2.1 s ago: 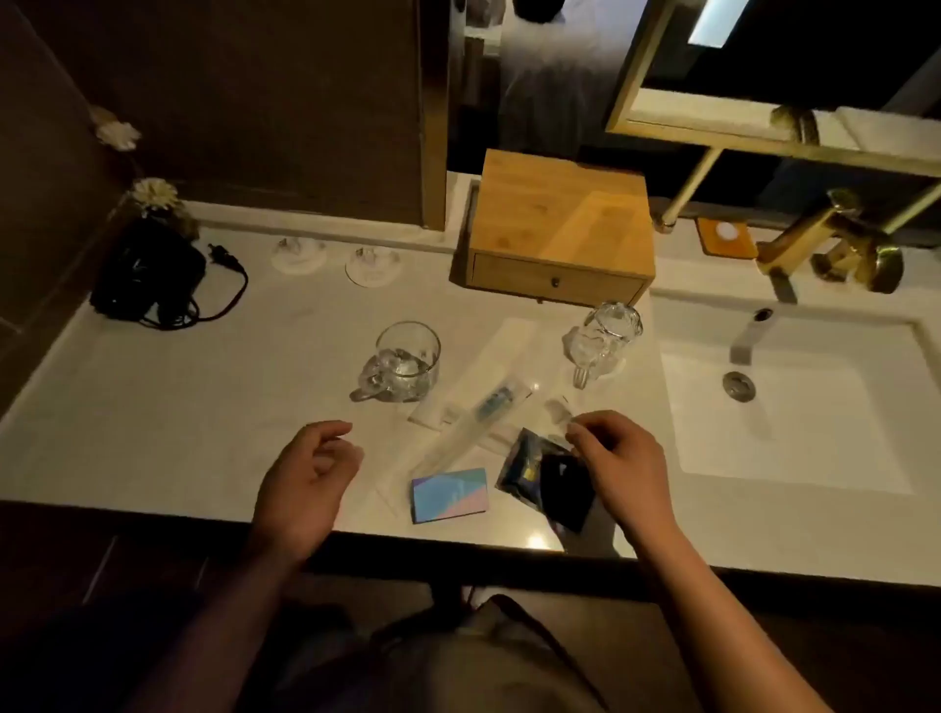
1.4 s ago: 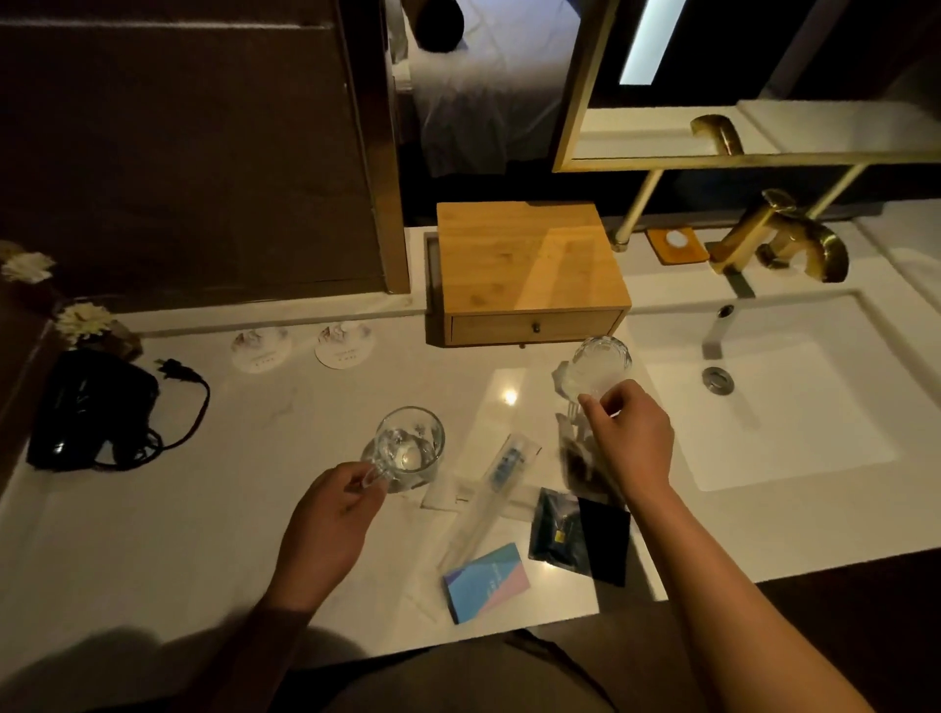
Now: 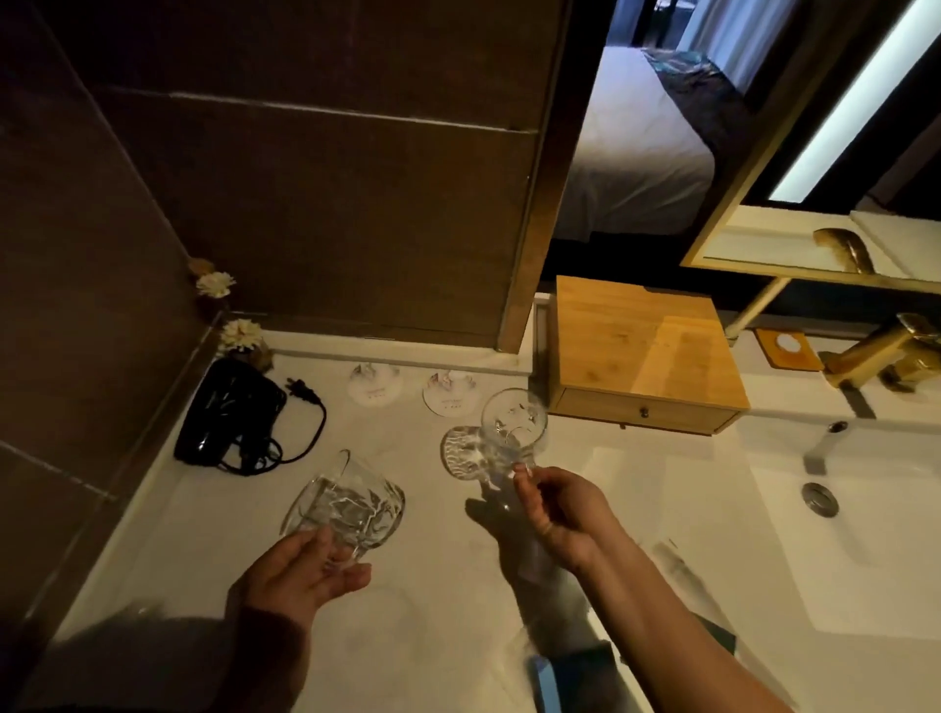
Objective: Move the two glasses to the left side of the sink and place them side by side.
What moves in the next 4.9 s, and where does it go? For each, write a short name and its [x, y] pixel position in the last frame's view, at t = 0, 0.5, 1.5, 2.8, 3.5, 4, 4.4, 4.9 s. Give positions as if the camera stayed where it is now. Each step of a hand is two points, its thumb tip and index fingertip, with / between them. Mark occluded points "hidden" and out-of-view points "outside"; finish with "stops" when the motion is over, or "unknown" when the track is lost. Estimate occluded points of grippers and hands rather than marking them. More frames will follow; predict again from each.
clear glass mug: [347, 506] [304, 516] [286, 509] [434, 369] [452, 372] stops
clear glass mug: [513, 428] [431, 373] [364, 363] stops
left hand: [325, 537]/[331, 539] [289, 551]/[298, 552] [275, 552]/[275, 547] [433, 392]/[440, 406] [464, 397]/[450, 408] [373, 400]/[359, 399] [378, 391]/[380, 398] [372, 393]/[377, 401]
right hand: [524, 475]/[510, 469] [444, 417]/[431, 410] [367, 408]/[353, 403] [482, 483]/[501, 456] [481, 484]/[498, 456] [427, 398]/[440, 427] [450, 389]/[446, 403] [450, 395]/[446, 409]

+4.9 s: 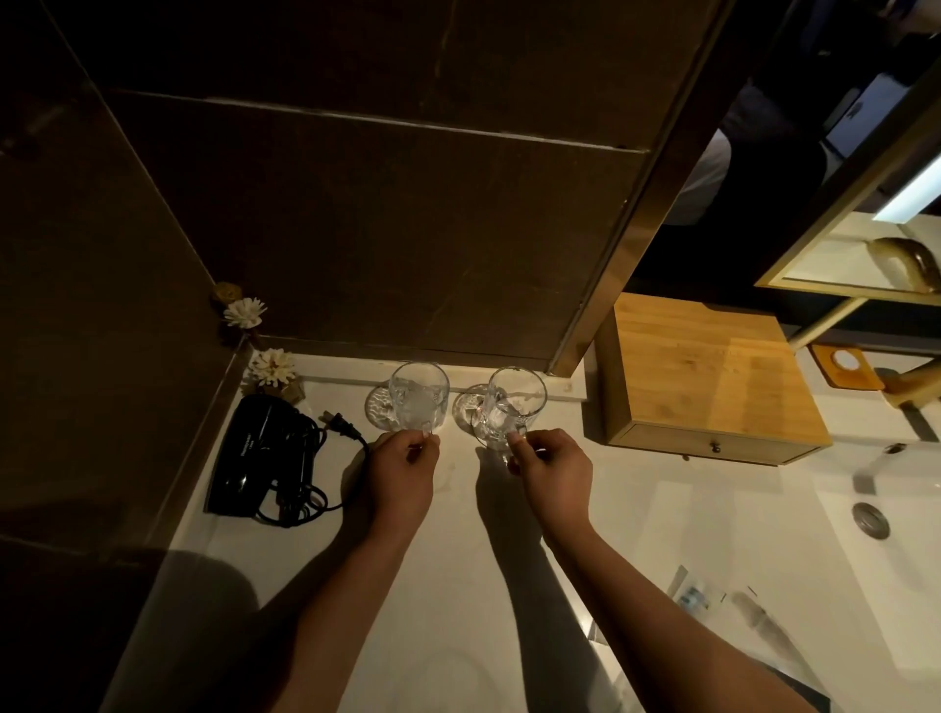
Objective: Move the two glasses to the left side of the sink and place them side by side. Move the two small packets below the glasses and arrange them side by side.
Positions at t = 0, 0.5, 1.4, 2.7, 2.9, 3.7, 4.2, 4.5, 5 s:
blue and pink packet: hidden hidden hidden outside outside [443, 565] [421, 541] [435, 540] [420, 519]
black sachet: [801, 691] [801, 691] [801, 691] outside outside [602, 596] [542, 556] [530, 545] [538, 554]
left hand: [430, 436]/[433, 443] [426, 438]/[432, 447] [422, 443]/[424, 447] outside/[701, 703] outside/[706, 707] [457, 591]/[439, 547] [406, 581]/[385, 515] [467, 561]/[417, 499] [434, 556]/[413, 502]
right hand: [513, 434]/[509, 450] [507, 441]/[507, 454] [500, 440]/[503, 454] outside/[779, 660] outside/[786, 676] [593, 567]/[587, 554] [542, 579]/[560, 534] [524, 563]/[532, 507] [499, 591]/[526, 540]

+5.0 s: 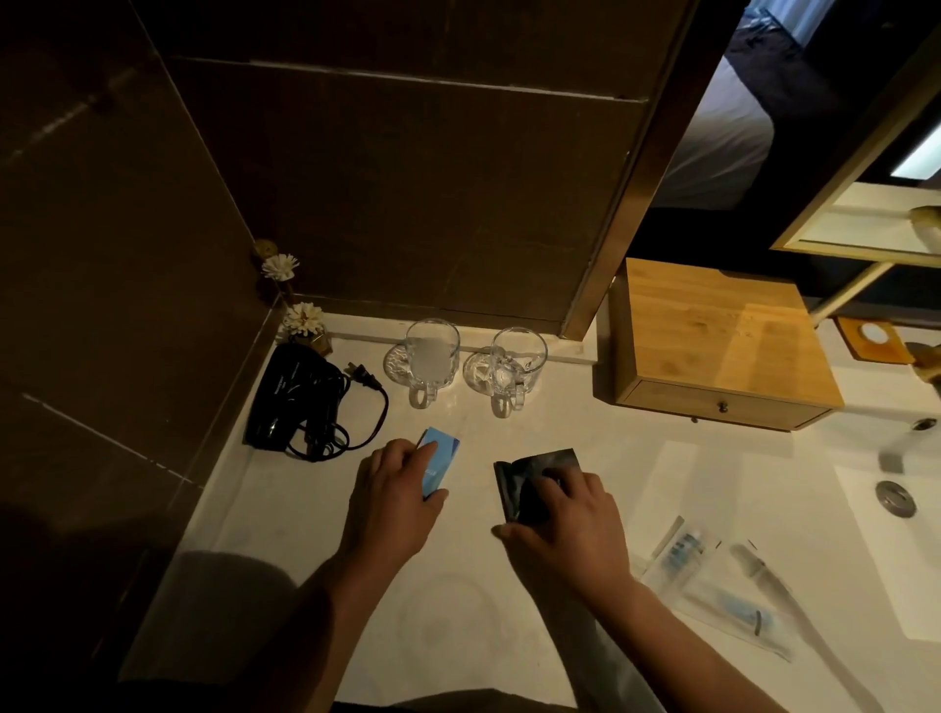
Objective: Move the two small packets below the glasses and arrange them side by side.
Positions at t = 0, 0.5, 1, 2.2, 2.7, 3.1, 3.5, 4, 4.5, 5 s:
blue and pink packet: [432, 460] [430, 460] [429, 455] [422, 441] stops
black sachet: [537, 484] [543, 461] [545, 479] [506, 454] [503, 445] stops
left hand: [444, 494]/[427, 445] [446, 496]/[420, 444] [449, 493]/[418, 446] [432, 483]/[419, 441] [428, 484]/[417, 446] [430, 483]/[418, 444] [429, 486]/[415, 443] [421, 488]/[405, 447] [456, 522]/[456, 489] [688, 650]/[650, 577]
right hand: [501, 522]/[531, 483] [533, 466]/[536, 446] [572, 505]/[572, 517] [507, 492]/[512, 463] [501, 482]/[511, 455] [499, 479]/[510, 452] [502, 483]/[516, 452] [513, 491]/[523, 456] [633, 519]/[631, 495] [742, 630]/[741, 591]

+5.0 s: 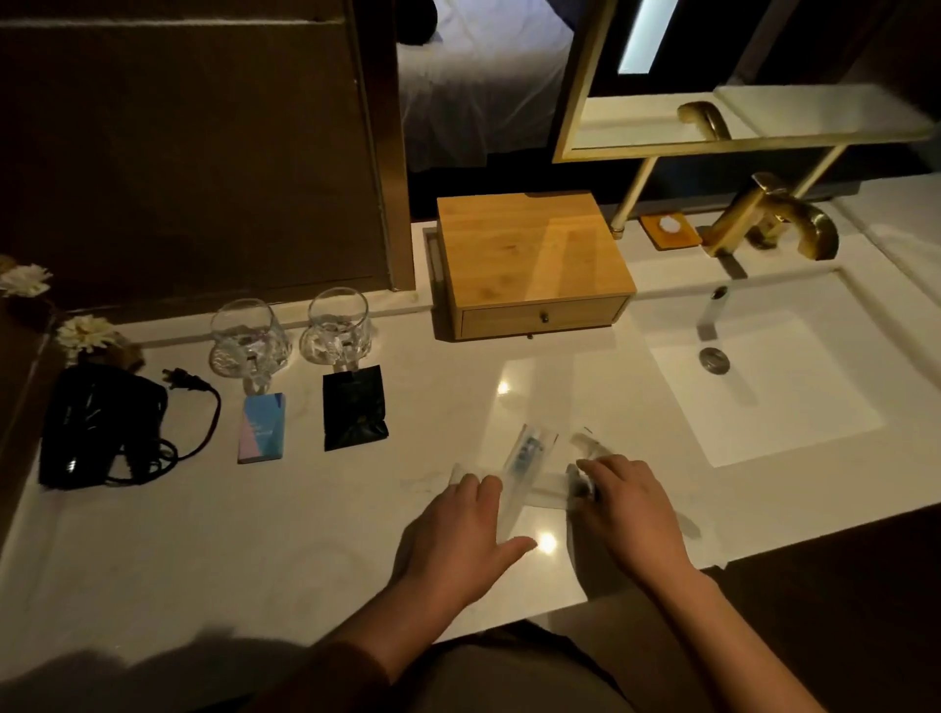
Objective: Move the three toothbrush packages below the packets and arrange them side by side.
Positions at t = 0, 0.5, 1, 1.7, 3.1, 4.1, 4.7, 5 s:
wrapped blue toothbrush: [507, 500] [442, 508] [214, 575] [184, 594] [236, 602] stops
wrapped blue toothbrush: [544, 490] [532, 482] [443, 495] [404, 515] [438, 538] [424, 565] [398, 579] [363, 564]
left hand: [531, 535]/[498, 485] [429, 535]/[431, 514] [206, 612]/[211, 595] [183, 620]/[180, 613] [256, 583]/[262, 524] [255, 585]/[259, 535] stops
right hand: [581, 503]/[577, 471] [567, 500]/[577, 496] [455, 526]/[467, 521] [439, 525]/[435, 528] [401, 589]/[399, 580] [402, 563]/[413, 572] [366, 535]/[370, 517] [332, 516]/[340, 507]

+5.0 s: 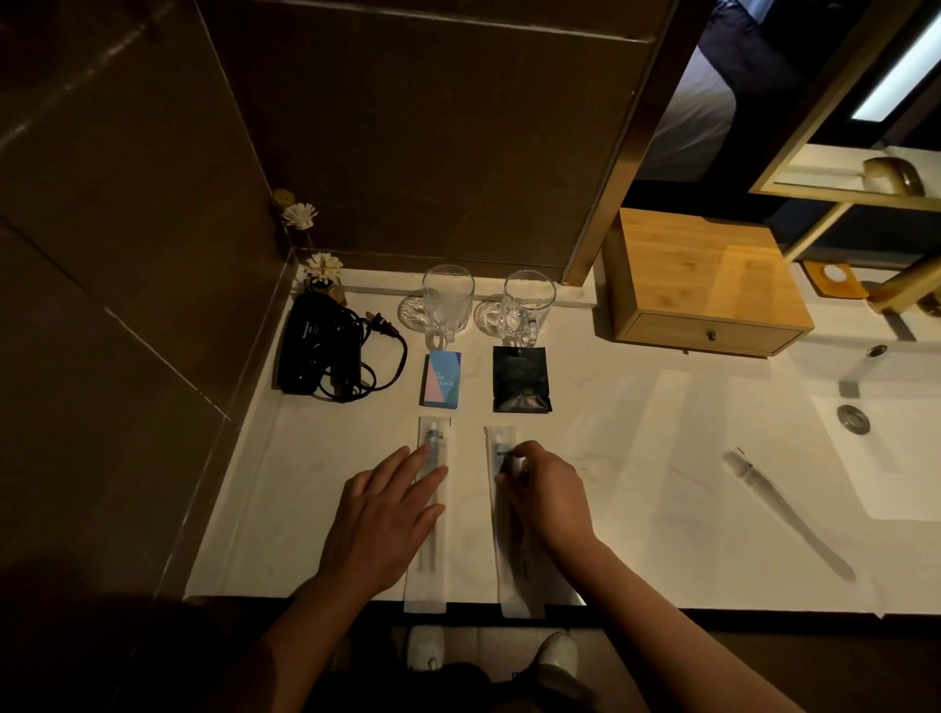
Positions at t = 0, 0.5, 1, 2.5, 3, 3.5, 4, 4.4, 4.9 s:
wrapped blue toothbrush: [512, 520] [500, 515] stops
long white wrapped toiletry package: [788, 515] [788, 515] [788, 515] [780, 504] [621, 522] [579, 525] [572, 526] [571, 530] [560, 524]
left hand: [436, 507]/[437, 470] [441, 512]/[439, 468] [436, 508]/[437, 465] [406, 485]/[401, 460] [408, 488]/[403, 462] stops
right hand: [506, 468]/[510, 462] [497, 468]/[499, 456] [494, 464]/[498, 451] [774, 496]/[784, 494] [609, 473]/[613, 463] [576, 500]/[584, 486] [568, 493]/[574, 487] [571, 491]/[575, 479] [558, 487]/[568, 469]

